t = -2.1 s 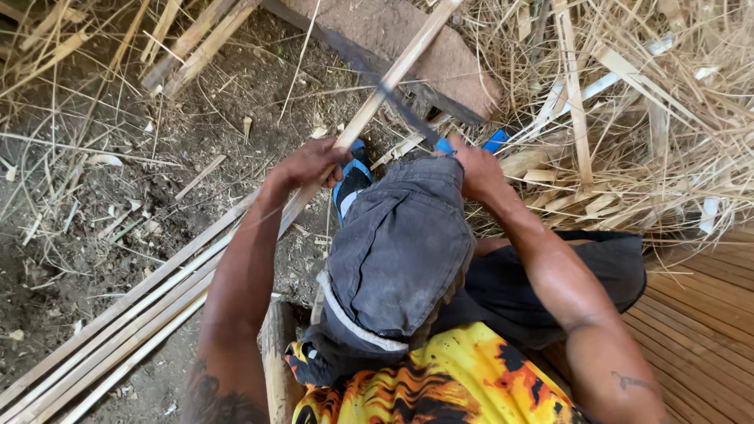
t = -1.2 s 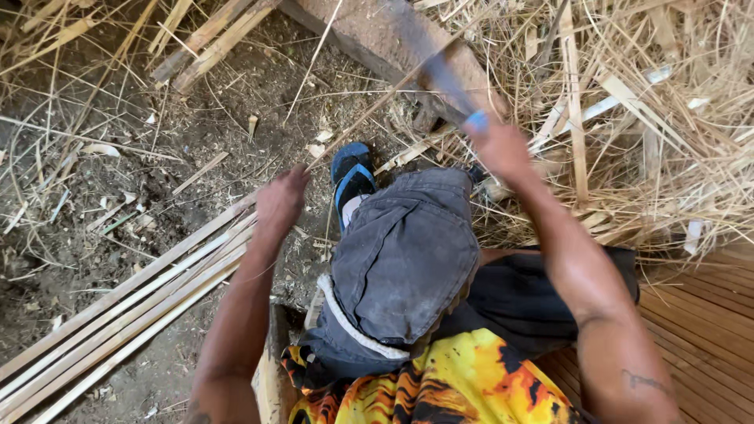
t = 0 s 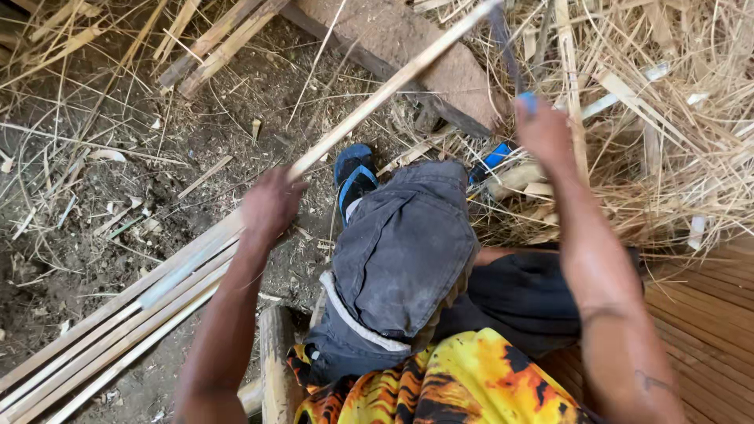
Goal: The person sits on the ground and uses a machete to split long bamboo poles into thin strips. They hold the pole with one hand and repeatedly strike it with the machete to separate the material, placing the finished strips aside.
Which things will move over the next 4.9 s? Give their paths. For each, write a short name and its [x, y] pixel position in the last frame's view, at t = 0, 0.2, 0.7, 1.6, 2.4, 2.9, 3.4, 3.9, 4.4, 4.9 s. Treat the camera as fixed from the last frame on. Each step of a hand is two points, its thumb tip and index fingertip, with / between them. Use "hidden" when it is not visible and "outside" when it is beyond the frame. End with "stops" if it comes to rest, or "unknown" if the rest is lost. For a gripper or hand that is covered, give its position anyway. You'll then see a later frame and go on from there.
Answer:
machete with blue handle: [509, 57] [356, 129] [525, 54] [448, 66] [462, 69] [423, 124] [351, 159] [449, 78] [541, 60] [422, 87]
long bamboo strip: [318, 151] [328, 139] [313, 166] [328, 154] [359, 116] [318, 178] [316, 170] [324, 162] [299, 178] [311, 172]
left hand: [298, 185]/[283, 179] [321, 148]/[310, 150] [293, 185]/[283, 186] [328, 160]/[320, 169] [371, 113]/[369, 119] [316, 184]/[311, 184] [317, 172]/[311, 169] [361, 141]/[342, 133] [306, 179]/[299, 179] [327, 159]/[318, 162]
right hand: [519, 103]/[523, 104] [427, 173]/[423, 165] [529, 97]/[544, 108] [463, 123]/[478, 127] [477, 117]/[487, 126] [470, 140]/[482, 139] [450, 173]/[456, 170] [471, 132]/[488, 136] [543, 100]/[544, 115] [462, 141]/[476, 139]

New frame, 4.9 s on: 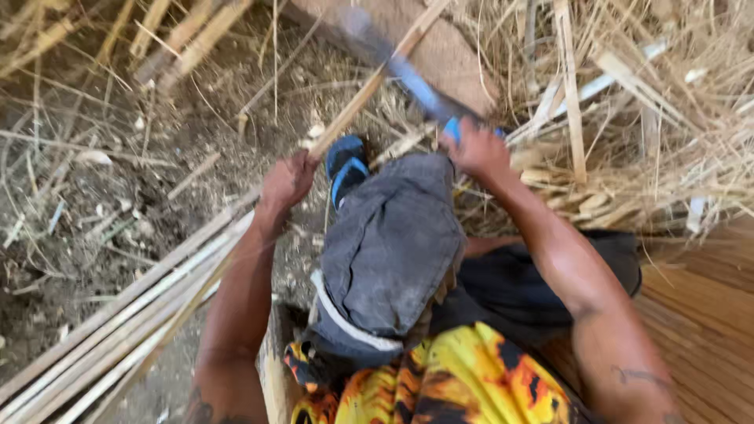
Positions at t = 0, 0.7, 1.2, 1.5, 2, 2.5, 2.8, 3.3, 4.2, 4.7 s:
machete with blue handle: [410, 80] [467, 58] [383, 103] [382, 115] [347, 141] [446, 60] [438, 66] [531, 47] [493, 59] [479, 50]
long bamboo strip: [300, 171] [288, 177] [340, 135] [314, 158] [303, 173] [294, 170] [297, 171] [282, 183] [307, 146] [297, 172]
left hand: [316, 157]/[307, 160] [292, 175]/[287, 180] [356, 114]/[355, 102] [333, 147]/[325, 144] [318, 158]/[318, 178] [315, 161]/[303, 157] [316, 157]/[304, 161] [285, 189]/[282, 182] [325, 133]/[318, 134] [312, 168]/[304, 157]
right hand: [452, 134]/[467, 130] [485, 117]/[500, 121] [431, 148]/[449, 145] [442, 153]/[457, 141] [431, 154]/[442, 136] [466, 116]/[484, 110] [453, 128]/[469, 129] [535, 92]/[551, 97] [500, 98]/[515, 109] [490, 99]/[509, 105]

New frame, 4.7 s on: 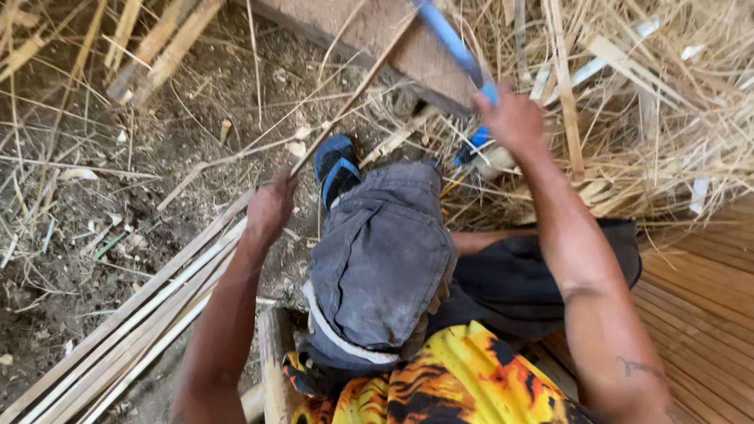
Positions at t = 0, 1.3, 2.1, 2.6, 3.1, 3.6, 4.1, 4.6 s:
machete with blue handle: [456, 49] [458, 54] [466, 57] [414, 84] [420, 68] [418, 71] [484, 46] [522, 33]
long bamboo strip: [283, 186] [270, 198] [301, 173] [310, 173] [301, 186] [290, 178] [290, 185] [293, 179]
left hand: [297, 181]/[289, 170] [277, 193]/[273, 200] [314, 147]/[314, 163] [327, 158]/[325, 174] [316, 170]/[316, 178] [308, 161]/[303, 163] [306, 166]/[299, 165] [307, 165]/[298, 169]
right hand: [471, 98]/[491, 102] [475, 97]/[490, 96] [475, 100]/[492, 105] [459, 129]/[478, 127] [457, 129]/[473, 104] [454, 135]/[472, 128] [494, 89]/[510, 87] [517, 72]/[529, 81]

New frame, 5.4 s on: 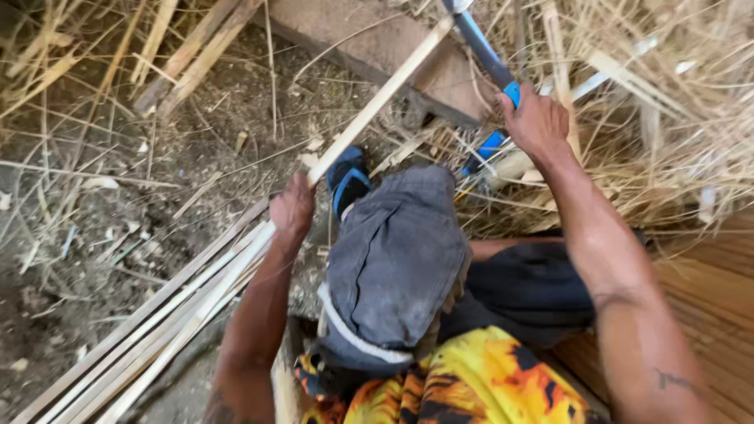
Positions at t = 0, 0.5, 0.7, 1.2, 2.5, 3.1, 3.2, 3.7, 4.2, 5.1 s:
machete with blue handle: [483, 52] [514, 62] [498, 59] [458, 58] [498, 59] [491, 64] [463, 76] [419, 67] [371, 68] [391, 73]
long bamboo strip: [299, 194] [307, 180] [283, 197] [287, 198] [262, 223] [240, 228] [239, 238] [202, 295] [141, 381] [151, 350]
left hand: [309, 179]/[299, 179] [328, 169]/[310, 151] [303, 189]/[287, 165] [300, 187]/[292, 190] [268, 221]/[263, 212] [301, 173]/[278, 148] [316, 157]/[297, 130] [312, 179]/[307, 164] [260, 247]/[257, 238] [226, 114]/[192, 73]
right hand: [488, 96]/[508, 92] [512, 106]/[517, 112] [500, 115]/[513, 123] [479, 107]/[484, 104] [503, 106]/[520, 107] [478, 133]/[476, 143] [469, 143]/[460, 153] [443, 149]/[447, 138] [434, 155]/[432, 141] [421, 152]/[421, 145]

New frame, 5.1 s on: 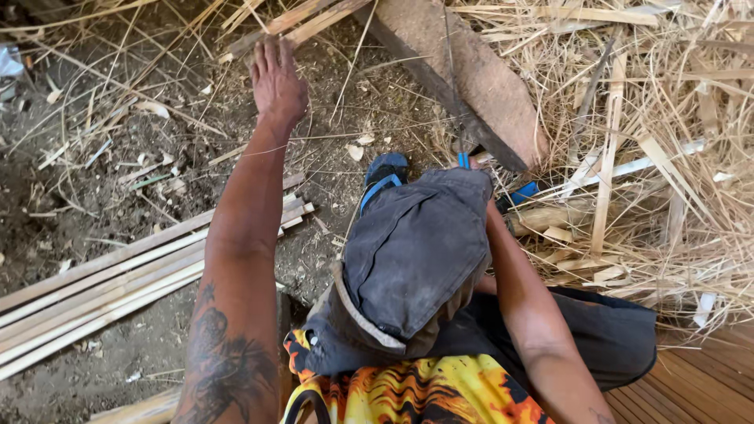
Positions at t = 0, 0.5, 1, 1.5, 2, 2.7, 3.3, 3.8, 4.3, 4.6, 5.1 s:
machete with blue handle: [454, 94] [506, 110] [527, 121] [504, 112] [409, 143] [471, 110] [497, 99] [503, 107] [497, 102] [432, 127] [421, 131]
long bamboo strip: [324, 20] [368, 27] [436, 75] [440, 115] [406, 134] [392, 143] [401, 133] [397, 132] [361, 149] [366, 152] [353, 160]
left hand: [296, 81]/[280, 35] [319, 71]/[308, 50] [378, 124]/[356, 121] [392, 147]/[391, 158] [369, 155]/[361, 171] [337, 184]/[330, 198] [345, 164]/[334, 184] [375, 163]/[357, 152] [335, 173]/[323, 157] [377, 151]/[361, 145] [387, 141]/[370, 145]
right hand: [457, 173]/[459, 167] [482, 180]/[482, 188] [492, 188]/[490, 197] [500, 177]/[510, 179] [480, 162]/[497, 168] [518, 153]/[528, 157] [506, 158]/[522, 163] [506, 157]/[517, 165] [511, 146]/[521, 159] [484, 174]/[498, 173] [478, 163]/[495, 153]

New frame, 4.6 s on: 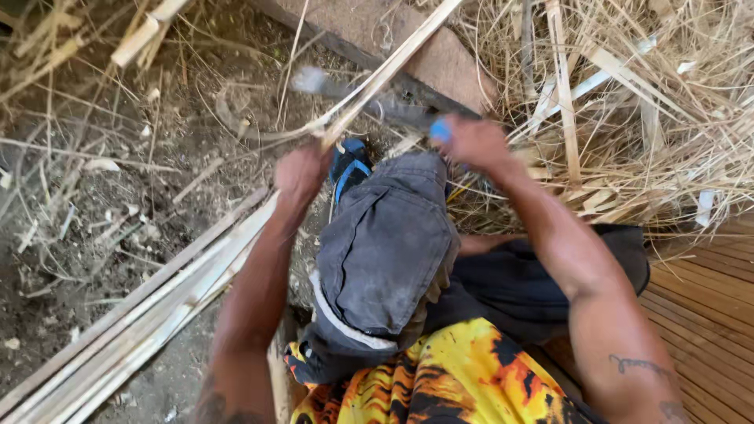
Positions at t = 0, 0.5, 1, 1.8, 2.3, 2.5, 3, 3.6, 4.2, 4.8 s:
machete with blue handle: [377, 106] [367, 114] [416, 72] [469, 49] [458, 54] [369, 140] [458, 50] [392, 84] [470, 59] [410, 81]
long bamboo strip: [320, 151] [309, 162] [308, 171] [302, 165] [288, 187] [293, 186] [268, 208] [316, 157] [282, 207] [297, 183]
left hand: [330, 147]/[314, 145] [337, 134]/[322, 142] [313, 170]/[299, 171] [328, 156]/[314, 149] [300, 177]/[285, 169] [306, 180]/[294, 171] [281, 217]/[258, 211] [350, 135]/[332, 125] [291, 205]/[273, 189] [327, 164]/[318, 156]
right hand: [442, 140]/[457, 134] [433, 131]/[448, 115] [442, 122]/[463, 132] [474, 108]/[493, 112] [476, 102]/[489, 100] [467, 99]/[483, 99] [487, 104]/[509, 99] [440, 131]/[462, 126] [488, 104]/[507, 102] [453, 133]/[475, 124]

